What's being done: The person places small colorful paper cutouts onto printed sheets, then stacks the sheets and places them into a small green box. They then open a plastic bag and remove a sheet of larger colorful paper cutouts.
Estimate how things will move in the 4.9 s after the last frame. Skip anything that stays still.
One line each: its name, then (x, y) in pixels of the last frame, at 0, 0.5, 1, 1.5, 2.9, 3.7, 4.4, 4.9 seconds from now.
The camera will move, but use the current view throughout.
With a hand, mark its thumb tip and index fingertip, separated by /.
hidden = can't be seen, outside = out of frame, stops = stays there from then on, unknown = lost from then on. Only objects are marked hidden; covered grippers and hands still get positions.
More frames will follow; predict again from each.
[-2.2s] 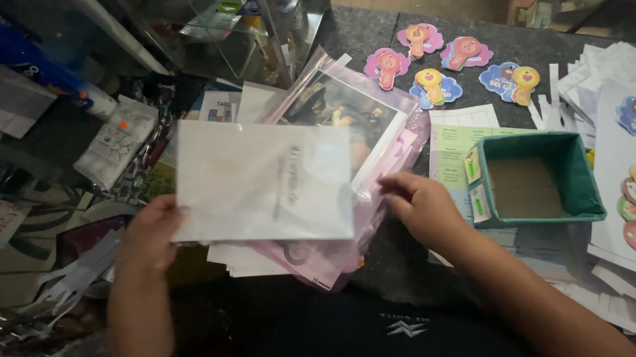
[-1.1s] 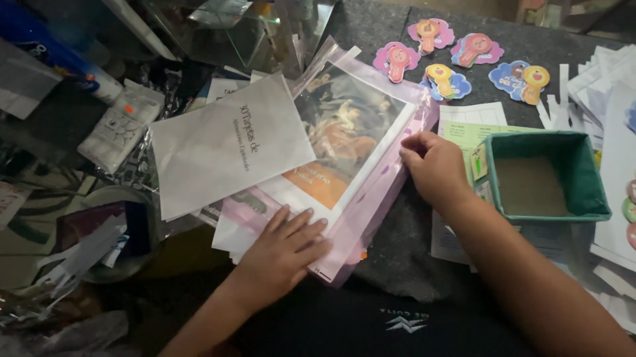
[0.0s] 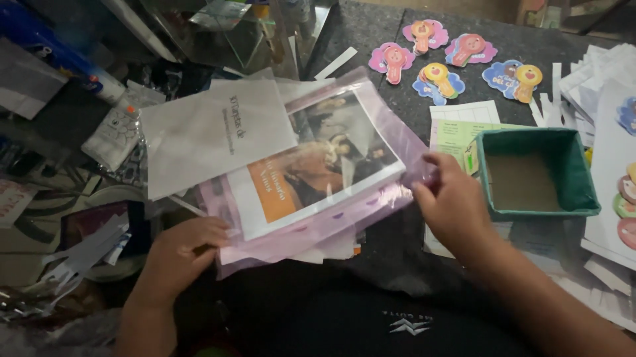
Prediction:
pink plastic bag of sheets: (314, 178) (309, 183) (316, 197) (322, 193) (312, 191) (318, 193) stops
rosary booklet in clear sleeve: (311, 161) (310, 163) (311, 168) (306, 165) (288, 170) (308, 175) (305, 172) (300, 172)
left hand: (221, 242)/(228, 244) (210, 240)/(223, 234) (351, 204)/(346, 200) (399, 172)/(381, 176) (339, 191)/(318, 206) (392, 208)/(372, 179) (369, 226)/(375, 214) (324, 172)/(340, 168)
right hand: (409, 186)/(421, 159) (414, 202)/(426, 196) (419, 215)/(421, 201) (411, 224)/(406, 206) (385, 170)/(388, 172) (402, 161)/(392, 165) (407, 167)/(403, 171) (400, 187)/(403, 168)

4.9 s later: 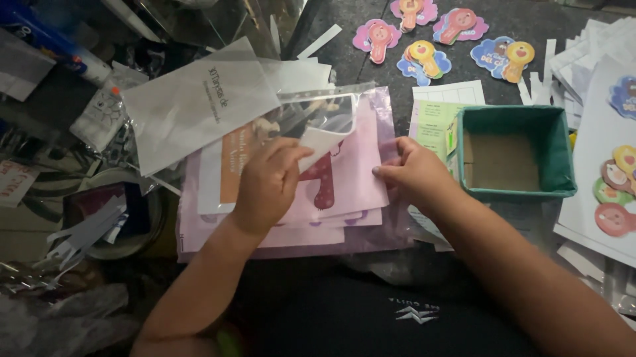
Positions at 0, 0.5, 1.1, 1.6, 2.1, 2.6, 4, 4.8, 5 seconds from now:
pink plastic bag of sheets: (290, 180) (285, 181) (280, 182) (275, 180) (276, 180) (273, 181) stops
rosary booklet in clear sleeve: (276, 155) (273, 156) (269, 156) (260, 157) stops
sheet of colorful cloud and key cutouts: hidden hidden hidden hidden (363, 128) (370, 131) (462, 145) hidden hidden
left hand: (294, 155)/(310, 151) (335, 228)/(333, 165) (315, 193)/(323, 172) (294, 201)/(311, 175) (289, 204)/(311, 172) (280, 208)/(300, 172) (289, 215)/(312, 182) (293, 215)/(311, 179) (291, 213)/(314, 175)
right hand: (374, 171)/(380, 152) (371, 150)/(374, 129) (368, 181)/(347, 170) (348, 154)/(340, 148) (356, 137)/(348, 139) (360, 146)/(358, 136) (561, 117)/(579, 83) unknown

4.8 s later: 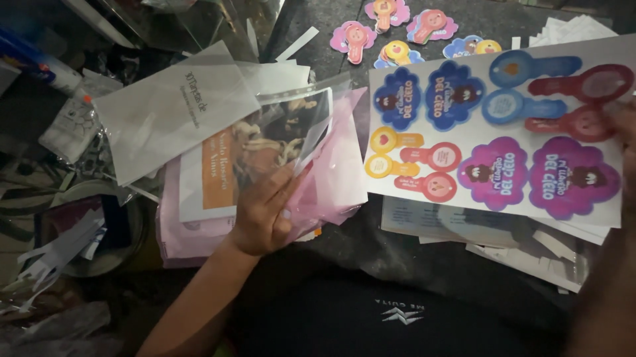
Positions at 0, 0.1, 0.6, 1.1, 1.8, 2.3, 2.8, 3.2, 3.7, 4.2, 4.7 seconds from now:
sheet of colorful cloud and key cutouts: hidden hidden hidden (506, 142) (502, 145) (496, 143) stops
left hand: (288, 211)/(305, 174) (287, 210)/(307, 170) (286, 209)/(306, 173) (282, 207)/(304, 177) (284, 209)/(302, 179) (283, 211)/(301, 179) (280, 221)/(301, 174) (277, 220)/(293, 181) (291, 221)/(303, 187) (310, 213)/(303, 181) (295, 206)/(300, 190)

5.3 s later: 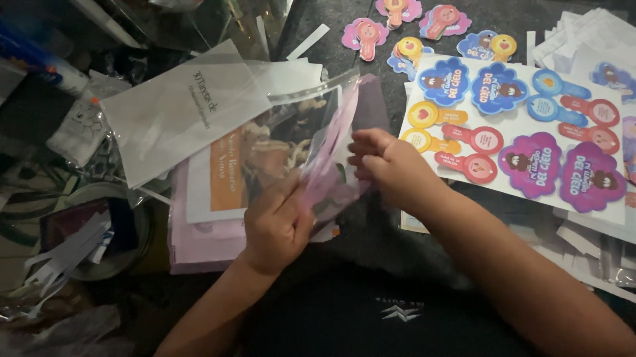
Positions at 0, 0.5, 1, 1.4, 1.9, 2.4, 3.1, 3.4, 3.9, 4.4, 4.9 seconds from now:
pink plastic bag of sheets: (273, 181) (273, 182) (274, 183) (278, 202) (272, 196) (282, 202) (285, 222) (306, 233) (297, 191) (296, 193) (294, 229)
rosary booklet in clear sleeve: (261, 158) (262, 157) (265, 156) (250, 145) (261, 174) (263, 188) (294, 52) (283, 49) (270, 26) (269, 25) hidden
sheet with green and brown key prints: hidden hidden hidden hidden (364, 181) (371, 185) (364, 133) (370, 138) (343, 147) stops
left hand: (311, 203)/(310, 182) (313, 211)/(312, 191) (341, 242)/(326, 188) (363, 181)/(378, 149) (329, 187)/(347, 166) (335, 167)/(341, 162) (300, 169)/(296, 178) (306, 207)/(297, 194) (230, 176)/(224, 192) (229, 189)/(235, 196) (266, 203)/(263, 206)
right hand: (361, 160)/(350, 138) (342, 171)/(354, 159) (347, 152)/(361, 133) (363, 137)/(368, 139) (366, 155)/(368, 142) (366, 146)/(370, 143) (394, 145)/(382, 135) (402, 145)/(387, 139) (393, 133)/(381, 132) (391, 133)/(378, 136) (378, 139)/(375, 149)

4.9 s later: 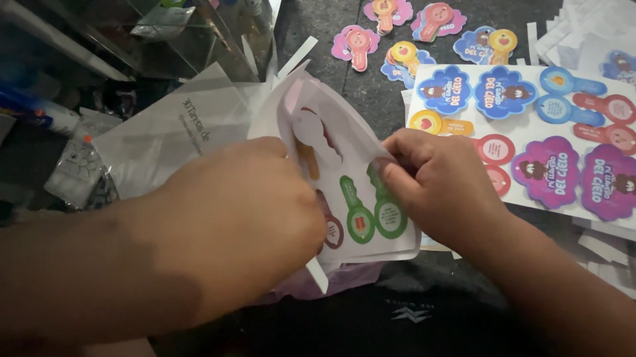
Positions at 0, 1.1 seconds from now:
pink plastic bag of sheets: (303, 273) (342, 281)
sheet with green and brown key prints: (348, 180) (367, 171)
left hand: (271, 249)/(269, 254) (327, 248)/(318, 259)
right hand: (382, 165)/(380, 174) (404, 159)/(391, 165)

